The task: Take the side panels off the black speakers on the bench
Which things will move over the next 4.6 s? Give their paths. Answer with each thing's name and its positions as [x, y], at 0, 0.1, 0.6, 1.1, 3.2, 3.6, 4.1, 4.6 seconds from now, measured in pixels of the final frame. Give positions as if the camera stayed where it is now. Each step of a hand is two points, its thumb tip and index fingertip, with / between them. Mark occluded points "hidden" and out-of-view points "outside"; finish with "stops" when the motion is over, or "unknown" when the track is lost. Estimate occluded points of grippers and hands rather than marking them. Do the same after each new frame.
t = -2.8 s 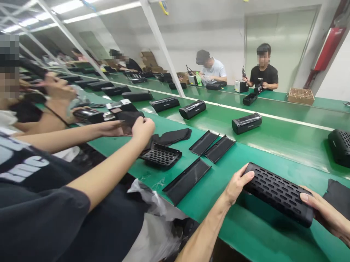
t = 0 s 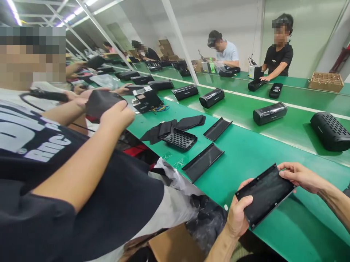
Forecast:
black speaker: hidden hidden hidden hidden [305, 182] [276, 177] [271, 179] [268, 176]
black curved side panel: [265, 194] [266, 195] [266, 195] [267, 195] [259, 185] [256, 185] [252, 174] [251, 170]
left hand: [251, 198]/[250, 178] [253, 198]/[250, 178] [252, 197]/[252, 182] [241, 191]/[253, 181] [240, 184]/[262, 180] [244, 180]/[265, 168] [247, 183]/[259, 163] [249, 184]/[255, 155]
right hand: [275, 175]/[275, 175] [276, 175]/[277, 176] [276, 174]/[277, 176] [278, 167]/[277, 175] [321, 192]/[312, 164] [282, 191]/[283, 158] [279, 192]/[276, 161] [280, 192]/[279, 155]

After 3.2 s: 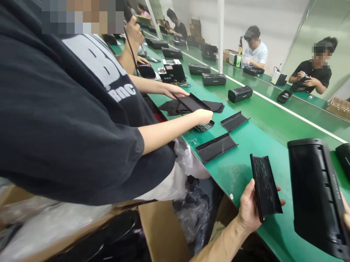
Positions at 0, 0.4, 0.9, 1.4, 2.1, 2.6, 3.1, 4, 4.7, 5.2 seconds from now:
black speaker: [316, 196] [294, 185] [285, 188] [286, 182] [320, 207] [341, 199] [323, 192] [319, 198] [312, 199] [310, 193]
black curved side panel: [266, 186] [266, 185] [262, 174] [264, 170] hidden hidden hidden [294, 203] [295, 198] [298, 194]
left hand: [252, 179]/[273, 182] [261, 175]/[283, 171] [264, 180]/[276, 165] [271, 180]/[275, 156] [271, 189]/[274, 147] [269, 170]/[279, 155] unknown
right hand: [334, 209]/[325, 182] [297, 197]/[302, 168] [291, 197]/[294, 167] [296, 197]/[299, 164] [317, 225]/[327, 198] [320, 221]/[338, 178] [307, 205]/[314, 171] [327, 210]/[316, 190] [324, 212]/[311, 200] [321, 202]/[311, 200]

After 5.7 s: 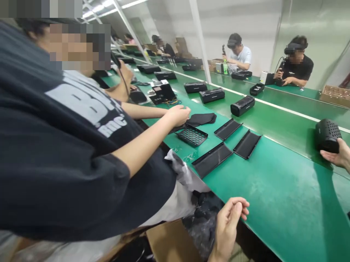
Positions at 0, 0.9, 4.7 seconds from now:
black speaker: [328, 173] outside outside
black curved side panel: [247, 143] [250, 159] [260, 189]
left hand: [241, 202]/[248, 206] [227, 167]/[234, 166] [272, 199]/[272, 171]

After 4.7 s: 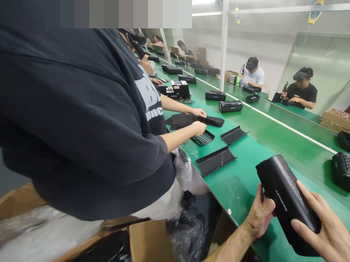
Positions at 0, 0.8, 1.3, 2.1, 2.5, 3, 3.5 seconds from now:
black speaker: [289, 204] [295, 198] [299, 200] [295, 201] [300, 206] [297, 205] [295, 211]
black curved side panel: [265, 191] hidden hidden hidden hidden [296, 209] [295, 211]
left hand: [273, 205]/[273, 180] [275, 193]/[268, 169] [272, 191]/[269, 162] [289, 209]/[275, 170] [278, 197]/[270, 168] [276, 184]/[268, 169] [274, 187]/[269, 171]
right hand: [297, 220]/[295, 184] [303, 221]/[319, 199] [322, 225]/[324, 198] [299, 224]/[312, 181] [321, 229]/[324, 204] [327, 215]/[315, 199] [324, 224]/[307, 211]

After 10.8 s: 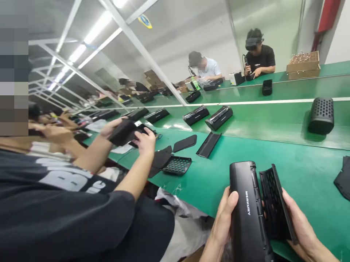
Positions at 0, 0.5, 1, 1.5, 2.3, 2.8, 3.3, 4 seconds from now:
black speaker: hidden [242, 205] [249, 209] [252, 209] [267, 186] [265, 209] [265, 195] [269, 176]
black curved side panel: [277, 204] [262, 206] [266, 210] [262, 198] [255, 178] [265, 177] hidden hidden
right hand: [281, 190]/[270, 186] [267, 193]/[254, 183] [273, 198]/[256, 185] [267, 193]/[243, 193] [294, 189]/[278, 168] [323, 209]/[302, 144] [308, 203]/[292, 154] [287, 189]/[276, 156]

